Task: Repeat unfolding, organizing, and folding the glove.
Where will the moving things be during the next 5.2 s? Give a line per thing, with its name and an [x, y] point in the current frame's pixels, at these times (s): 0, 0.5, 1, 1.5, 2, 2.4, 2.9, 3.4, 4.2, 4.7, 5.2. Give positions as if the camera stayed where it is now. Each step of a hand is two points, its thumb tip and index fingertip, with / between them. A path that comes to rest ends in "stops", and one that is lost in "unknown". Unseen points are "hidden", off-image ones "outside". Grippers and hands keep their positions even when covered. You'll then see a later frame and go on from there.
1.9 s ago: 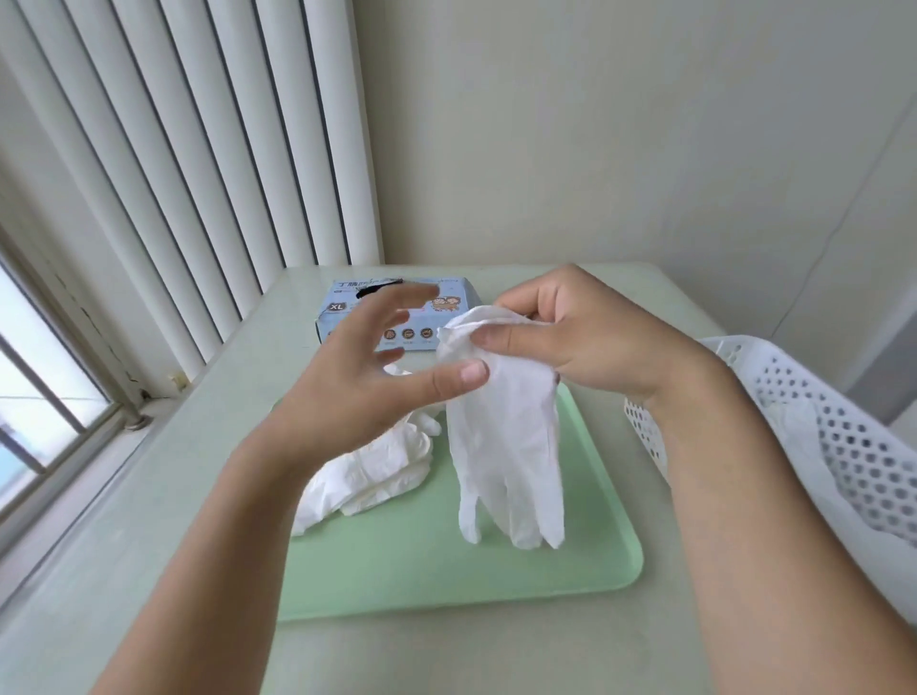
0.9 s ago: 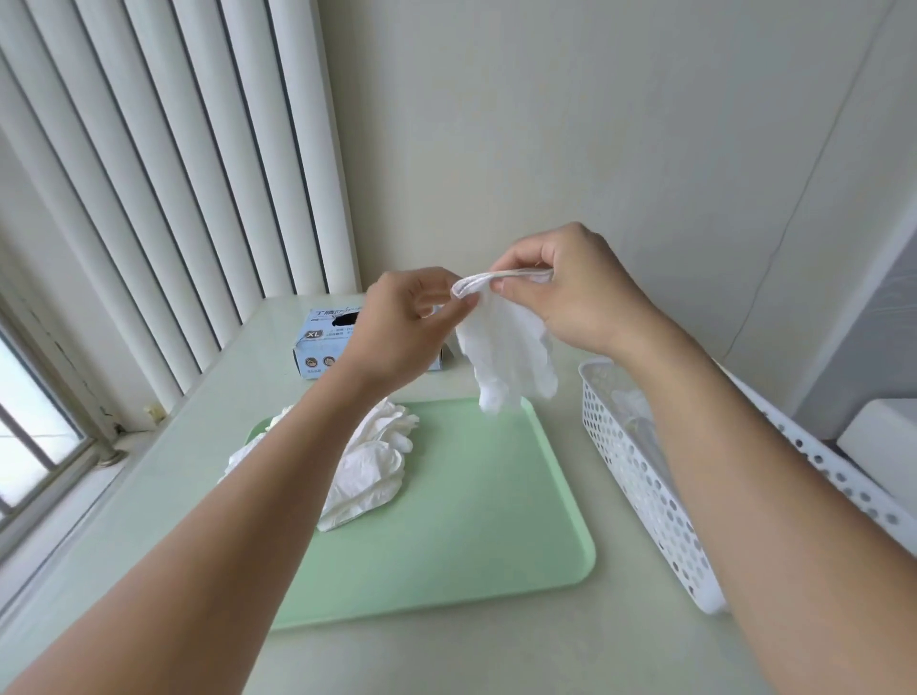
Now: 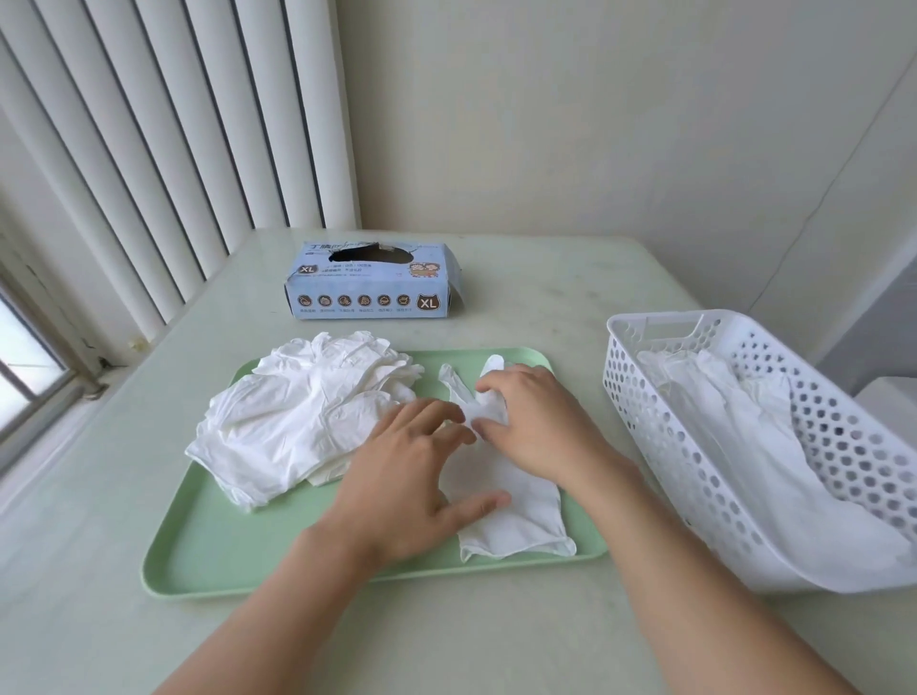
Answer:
white disposable glove: [499, 476] [496, 472] [496, 467] [491, 465] [499, 459] [472, 452] stops
white disposable glove: hidden hidden hidden hidden hidden hidden [291, 394] [378, 326] [478, 388] [550, 401] [511, 286]
left hand: [508, 491]/[473, 449] [512, 534]/[482, 434] [510, 533]/[480, 431] [510, 536]/[474, 423] [507, 515]/[480, 416] [273, 383]/[288, 352] [210, 349]/[255, 365] [289, 404]/[263, 355] [485, 293]/[495, 327] [526, 339]/[522, 298] [487, 195]/[487, 196]
right hand: [476, 419]/[476, 393] [455, 413]/[478, 352] [474, 388]/[491, 338] [485, 416]/[510, 384] [537, 516]/[555, 466] [357, 425]/[361, 408] [309, 379]/[319, 387] [415, 296]/[410, 325] [512, 326]/[543, 310] [567, 290]/[546, 299] [538, 203]/[545, 220]

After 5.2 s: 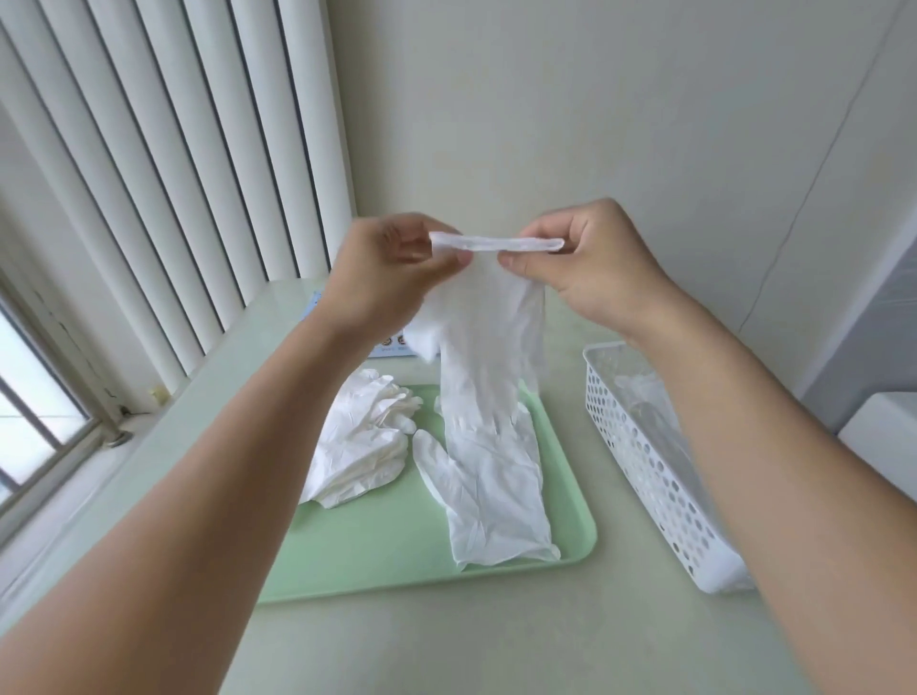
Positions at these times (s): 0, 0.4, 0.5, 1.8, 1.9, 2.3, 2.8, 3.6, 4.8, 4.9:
white disposable glove: [487, 327] [476, 436] [479, 439] [507, 472] [506, 473] [506, 472] [499, 473] [495, 487] [495, 459] [493, 459]
left hand: [462, 256]/[462, 256] [448, 498]/[454, 488] [452, 511]/[456, 505] [508, 466]/[465, 403] [507, 466]/[473, 404] [508, 467]/[485, 407] [507, 466]/[453, 405] [495, 449]/[471, 416] [523, 550]/[475, 526] [516, 546]/[472, 522]
right hand: [504, 260]/[512, 272] [501, 482]/[514, 498] [507, 501]/[514, 516] [533, 407]/[532, 373] [533, 416]/[532, 395] [511, 403]/[514, 398] [475, 396]/[488, 393] [475, 414]/[473, 404] [512, 496]/[513, 467] [509, 486]/[515, 453]

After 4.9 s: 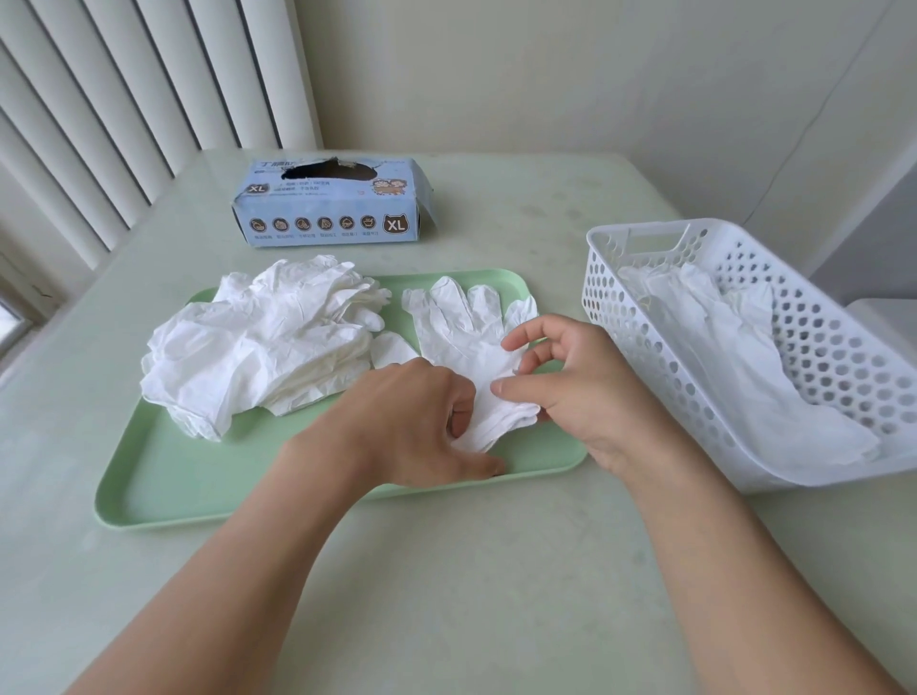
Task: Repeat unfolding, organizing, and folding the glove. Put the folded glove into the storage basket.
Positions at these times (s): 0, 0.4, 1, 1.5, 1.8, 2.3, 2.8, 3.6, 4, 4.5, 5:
white disposable glove: [476, 358] [481, 317] [788, 218] [870, 60] [765, 307] [770, 335] [732, 364] [740, 365] [721, 340] stops
left hand: [500, 454]/[449, 429] [458, 315]/[440, 328] outside outside [746, 370]/[755, 368] [846, 424]/[761, 437] [710, 400]/[699, 356] [730, 415]/[698, 349] [650, 289]/[657, 288] [245, 329]/[209, 281] [133, 282]/[203, 279]
right hand: [493, 389]/[501, 352] [509, 323]/[490, 284] outside outside [802, 370]/[796, 365] [838, 441]/[805, 441] [723, 423]/[649, 306] [741, 403]/[700, 337] [697, 347]/[644, 258] [219, 379]/[234, 313] [256, 281]/[291, 301]

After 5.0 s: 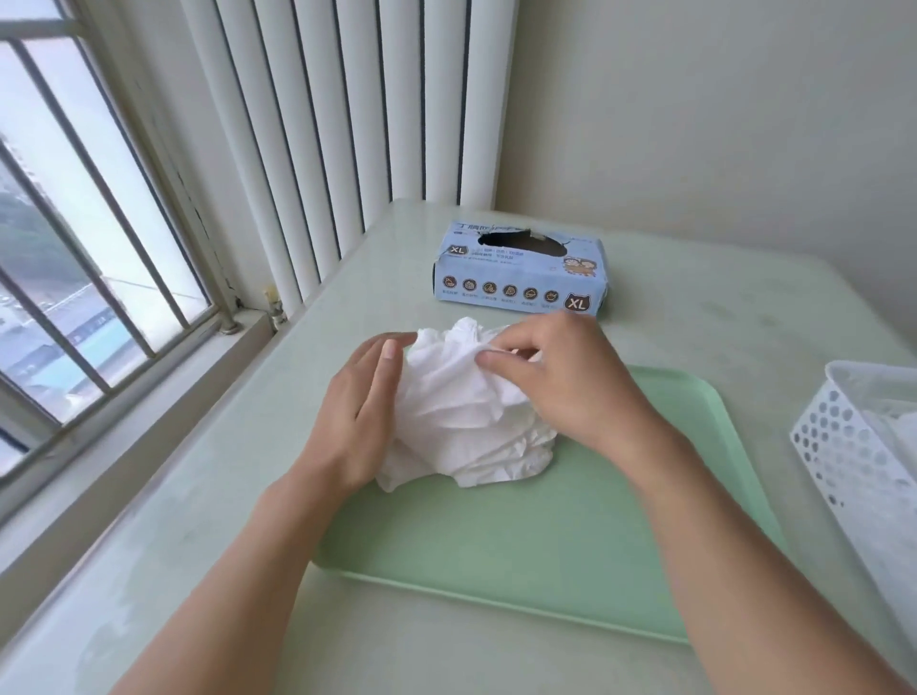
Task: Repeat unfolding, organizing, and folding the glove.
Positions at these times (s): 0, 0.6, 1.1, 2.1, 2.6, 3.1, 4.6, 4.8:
white disposable glove: [451, 384] [634, 415] outside [730, 521] [677, 514] [780, 649] stops
white disposable glove: hidden hidden hidden hidden hidden [433, 399] [770, 506] [741, 490]
left hand: [385, 340]/[419, 336] [666, 352]/[642, 350] [773, 318]/[774, 340] [695, 579]/[662, 563] [676, 564]/[647, 474] [382, 358]/[404, 358] [856, 418]/[766, 460] [773, 394]/[734, 402]
right hand: [477, 354]/[499, 377] [597, 352]/[571, 347] [824, 360]/[786, 343] [708, 608]/[717, 581] [618, 552]/[631, 434] [402, 426]/[419, 393] [863, 464]/[819, 420] [798, 394]/[779, 379]

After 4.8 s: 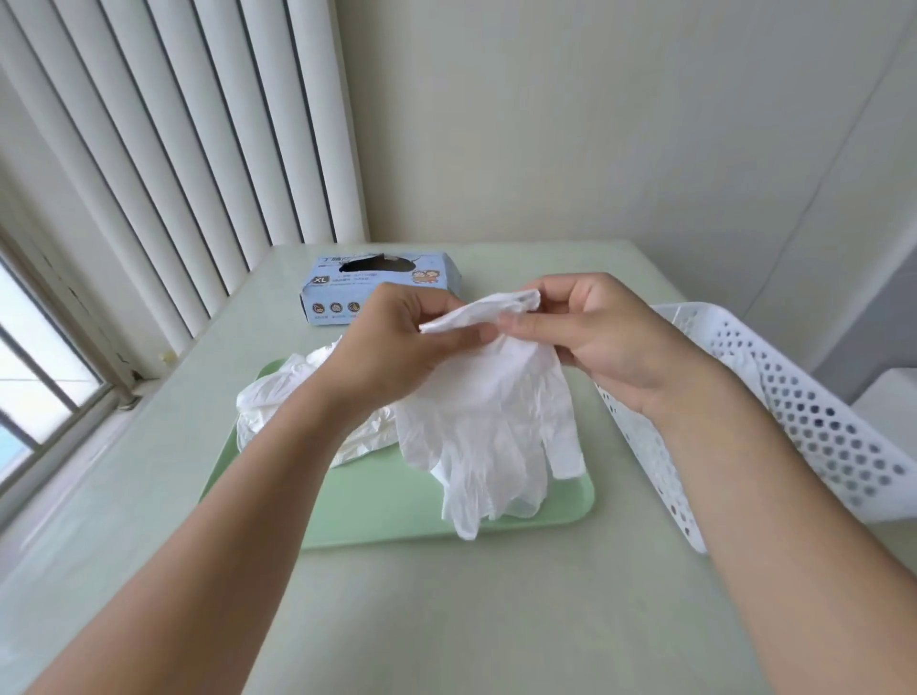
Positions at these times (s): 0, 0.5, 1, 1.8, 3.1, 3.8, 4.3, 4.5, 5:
white disposable glove: [487, 401] [474, 374] [476, 416] [480, 445] [487, 440] stops
left hand: [491, 332]/[477, 345] [452, 419]/[450, 415] [505, 505]/[479, 488] [500, 470]/[433, 409] [506, 478]/[458, 400] [506, 474]/[467, 397] stops
right hand: [496, 328]/[496, 322] [502, 415]/[495, 402] [522, 466]/[527, 470] [437, 369]/[443, 367] [463, 344]/[469, 345] [467, 345]/[471, 330] [480, 354]/[496, 341] [473, 372]/[478, 365] [496, 362]/[498, 341]

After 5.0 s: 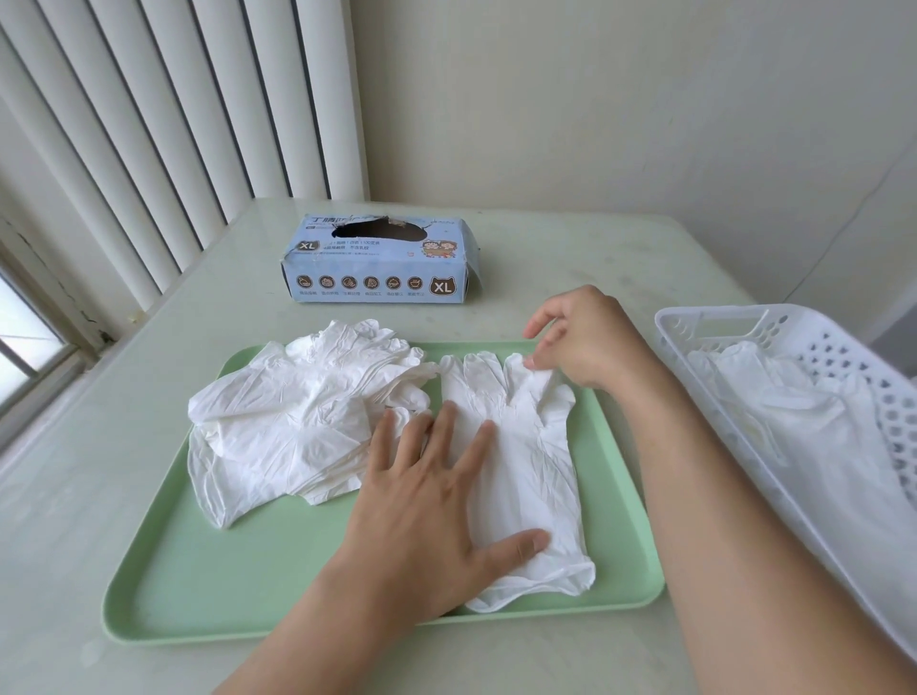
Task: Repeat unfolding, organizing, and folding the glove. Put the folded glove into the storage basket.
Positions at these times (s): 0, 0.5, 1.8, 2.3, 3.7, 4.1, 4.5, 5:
white disposable glove: [519, 470] [516, 471] [517, 475] [878, 628] [911, 461] outside [840, 479] [844, 477]
left hand: [546, 534]/[494, 409] [551, 514]/[494, 401] [576, 633]/[533, 489] outside [907, 572]/[895, 564] outside/[848, 474] [866, 572]/[782, 447] outside/[773, 477]
right hand: [525, 366]/[530, 340] [536, 373]/[562, 358] [546, 492]/[552, 462] outside/[915, 328] outside outside [864, 577]/[780, 417] [898, 608]/[802, 408]

